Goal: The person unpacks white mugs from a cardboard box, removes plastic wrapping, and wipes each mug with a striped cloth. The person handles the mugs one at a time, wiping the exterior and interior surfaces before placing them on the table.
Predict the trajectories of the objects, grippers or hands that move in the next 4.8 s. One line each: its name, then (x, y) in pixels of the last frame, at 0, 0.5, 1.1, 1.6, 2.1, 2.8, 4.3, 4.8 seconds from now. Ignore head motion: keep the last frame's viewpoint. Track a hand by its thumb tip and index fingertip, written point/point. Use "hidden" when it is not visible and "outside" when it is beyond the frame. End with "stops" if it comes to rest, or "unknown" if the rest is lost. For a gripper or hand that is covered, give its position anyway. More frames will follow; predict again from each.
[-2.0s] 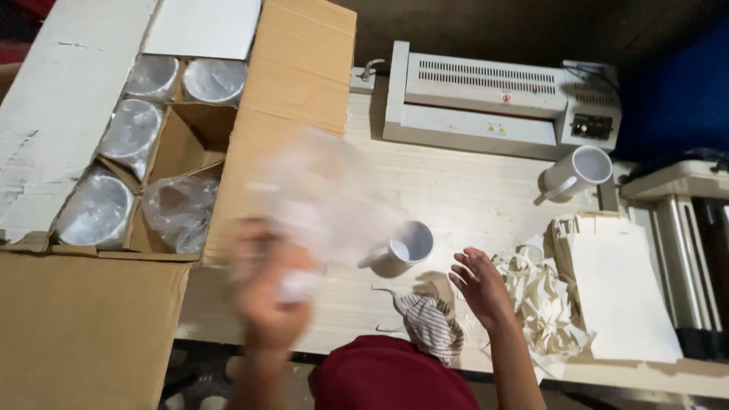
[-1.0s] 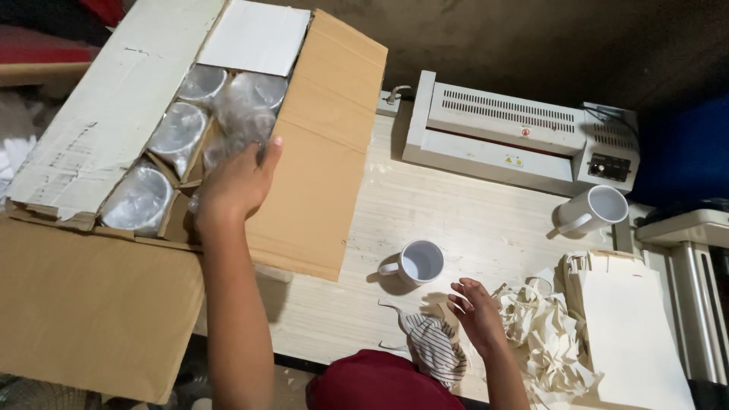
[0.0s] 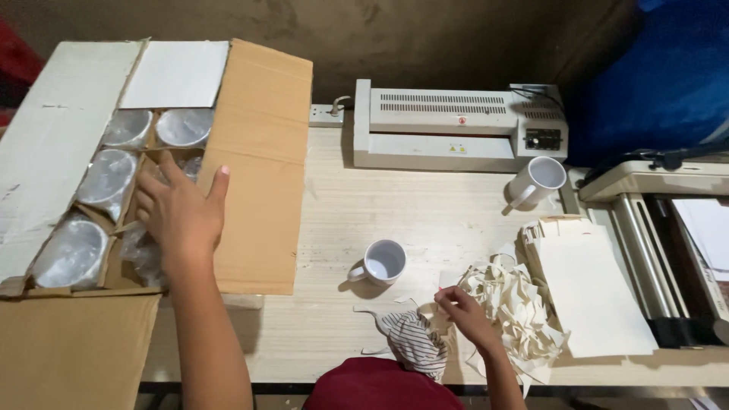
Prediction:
white mug: (384, 263) (384, 263) (394, 251) (384, 241) (384, 223) (398, 238) (405, 260) (391, 246)
striped cloth: (413, 341) (410, 322) (452, 271) (404, 251) (402, 243) (419, 210) (440, 227) (445, 259)
left hand: (226, 172)/(162, 154) (383, 284)/(367, 251) (368, 254)/(376, 266) (366, 254)/(371, 273) (355, 242)/(374, 242) (367, 249)/(368, 274) (363, 240)/(385, 236) (371, 240)/(361, 225)
right hand: (439, 298)/(438, 299) (425, 317)/(423, 312) (477, 273)/(464, 269) (407, 280)/(417, 252) (393, 277)/(392, 251) (433, 224)/(422, 230) (442, 239)/(427, 240) (450, 270)/(458, 262)

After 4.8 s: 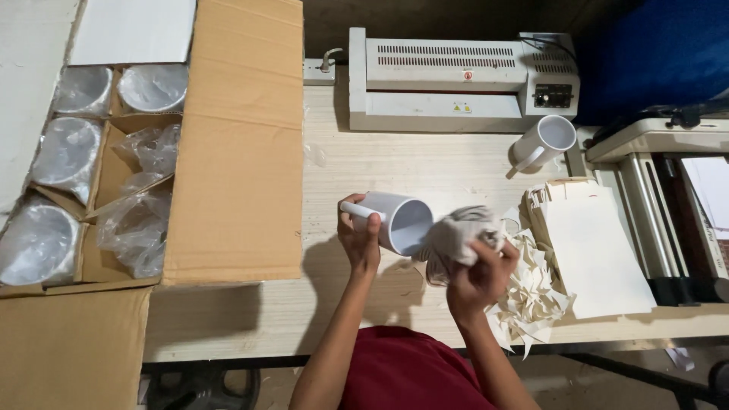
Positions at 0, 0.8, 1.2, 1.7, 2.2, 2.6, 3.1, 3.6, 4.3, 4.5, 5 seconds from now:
white mug: (395, 222) (394, 220) (394, 221) (401, 228) (405, 245) (405, 236) (392, 222) (387, 226) (387, 216) (397, 217) (403, 224)
striped cloth: (458, 238) (409, 280) (440, 230) (385, 296) (395, 299) (443, 246) (403, 281) (455, 200) (423, 249) (407, 292) (446, 216)
left hand: (377, 218)/(362, 199) (398, 234)/(370, 197) (412, 232)/(373, 195) (411, 217)/(378, 175) (401, 225)/(392, 205) (393, 208)/(381, 197) (359, 196)/(389, 201) (344, 204)/(384, 214) (348, 203)/(365, 192) (360, 215)/(364, 181) (389, 220)/(377, 185)
right hand: (461, 249)/(472, 241) (404, 248)/(394, 249) (384, 239)/(372, 216) (409, 236)/(396, 223) (402, 238)/(393, 231) (388, 248)/(378, 230) (399, 263)/(395, 228) (463, 220)/(465, 182) (423, 221)/(424, 217) (412, 229)/(398, 238) (445, 231)/(443, 221)

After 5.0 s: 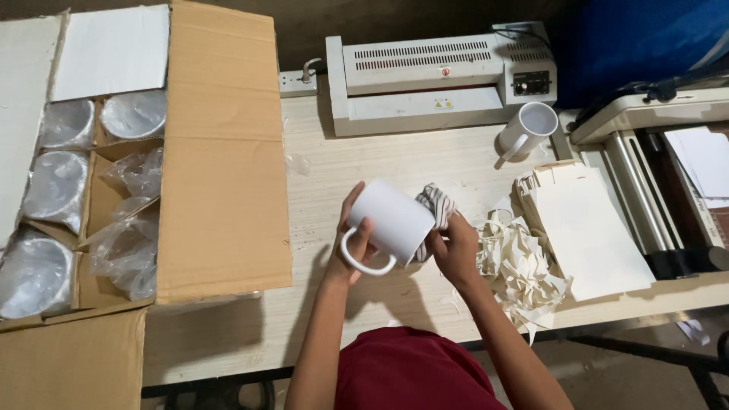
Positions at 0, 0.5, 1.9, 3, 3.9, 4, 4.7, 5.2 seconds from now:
white mug: (391, 222) (389, 220) (392, 215) (399, 224) (388, 213) (394, 217) (408, 224) (387, 206)
striped cloth: (434, 212) (406, 296) hidden hidden (422, 262) (418, 273) (417, 277) (462, 221)
left hand: (375, 220)/(364, 186) (373, 237)/(367, 186) (377, 216)/(370, 189) (384, 221)/(375, 198) (366, 219)/(364, 196) (370, 220)/(368, 196) (392, 220)/(384, 197) (347, 203)/(377, 203)
right hand: (434, 226)/(431, 217) (402, 239)/(388, 254) (397, 242)/(379, 227) (391, 243)/(386, 225) (441, 230)/(416, 227) (434, 228)/(410, 228) (415, 228)/(401, 221) (499, 209)/(470, 198)

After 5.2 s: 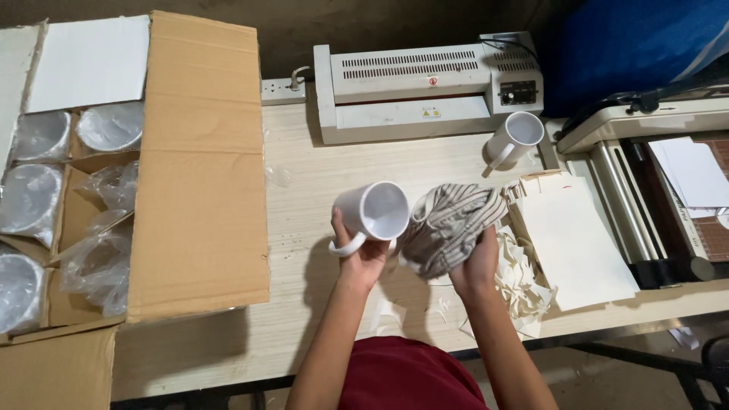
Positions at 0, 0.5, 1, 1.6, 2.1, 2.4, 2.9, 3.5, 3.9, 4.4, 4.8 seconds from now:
white mug: (374, 212) (376, 216) (380, 223) (378, 243) (385, 252) (378, 240) (385, 250) (367, 232) (362, 225) (344, 225) (328, 226)
striped cloth: (449, 227) (413, 214) (410, 204) (385, 206) (373, 226) (397, 203) (380, 219) (409, 286) (406, 294) (405, 203) (354, 216)
left hand: (333, 210)/(365, 209) (337, 213)/(380, 207) (348, 231)/(386, 231) (339, 230)/(384, 237) (355, 224)/(397, 242) (340, 223)/(383, 228) (349, 223)/(390, 230) (342, 232)/(346, 196) (345, 234)/(332, 191) (306, 228)/(321, 198) (299, 221)/(323, 194)
right hand: (486, 215)/(457, 203) (412, 232)/(404, 226) (412, 206)/(421, 186) (400, 220)/(399, 204) (387, 244)/(371, 229) (396, 223)/(403, 205) (388, 233)/(382, 217) (405, 233)/(410, 248) (399, 240)/(385, 258) (394, 213)/(403, 196) (351, 235)/(352, 212)

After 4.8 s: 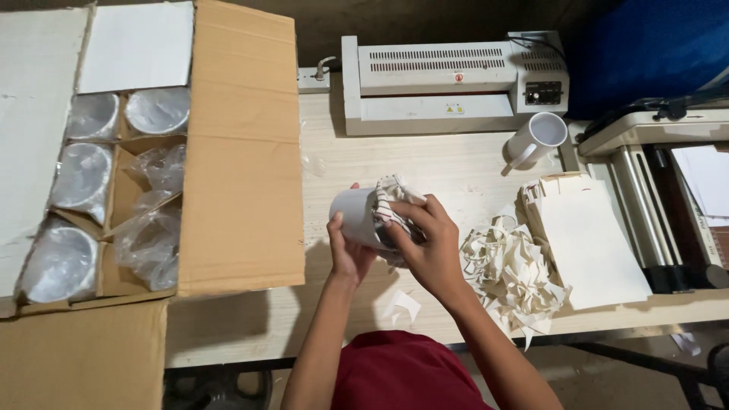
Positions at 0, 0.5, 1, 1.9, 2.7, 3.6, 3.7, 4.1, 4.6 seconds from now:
white mug: (362, 218) (372, 210) (398, 216) (401, 227) (396, 223) (389, 208) (392, 211) stops
striped cloth: (394, 208) (411, 237) (430, 210) (432, 269) (435, 229) (413, 236) (417, 234) stops
left hand: (336, 212)/(356, 187) (333, 210)/(366, 191) (370, 206)/(389, 185) (381, 220)/(388, 189) (365, 212)/(395, 209) (351, 208)/(391, 199) (351, 208)/(396, 198) (350, 209)/(390, 196) (358, 209)/(396, 200)
right hand: (390, 226)/(392, 204) (420, 244)/(409, 227) (432, 234)/(432, 218) (425, 260)/(412, 246) (428, 227)/(421, 193) (417, 271)/(412, 232) (408, 278)/(402, 241) (408, 271)/(416, 228) (406, 266)/(411, 227)

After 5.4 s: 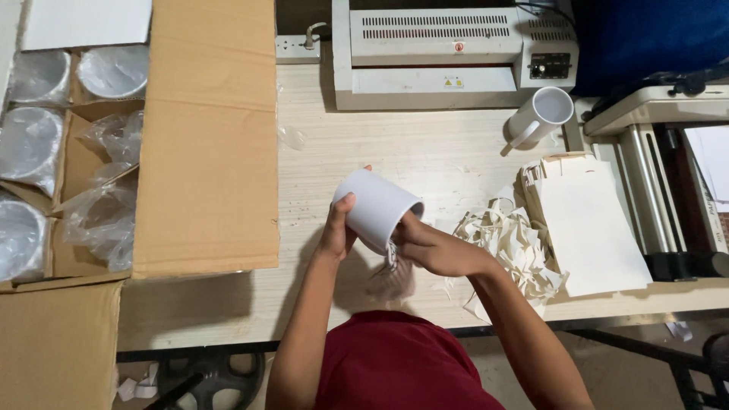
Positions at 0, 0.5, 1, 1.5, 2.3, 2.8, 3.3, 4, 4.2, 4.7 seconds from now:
white mug: (377, 210) (406, 195) (398, 185) (389, 177) (388, 201) (414, 185) (403, 190) (373, 183) (378, 188) (402, 194)
striped cloth: (392, 273) (428, 251) (445, 204) (414, 198) (420, 185) (423, 229) (440, 178) (408, 189) (383, 182) (428, 192)
left hand: (355, 200)/(368, 169) (336, 183)/(384, 186) (362, 183)/(405, 183) (358, 190)/(396, 181) (381, 213)/(385, 164) (400, 211)/(385, 155) (386, 175)/(381, 193) (335, 175)/(355, 172) (336, 184)/(362, 181) (361, 175)/(399, 179)
right hand: (401, 250)/(386, 197) (431, 217)/(425, 189) (453, 211)/(457, 180) (376, 269)/(388, 205) (424, 187)/(441, 174) (456, 197)/(414, 191) (460, 184)/(435, 182) (400, 235)/(413, 183) (383, 234)/(399, 177) (407, 253)/(439, 155)

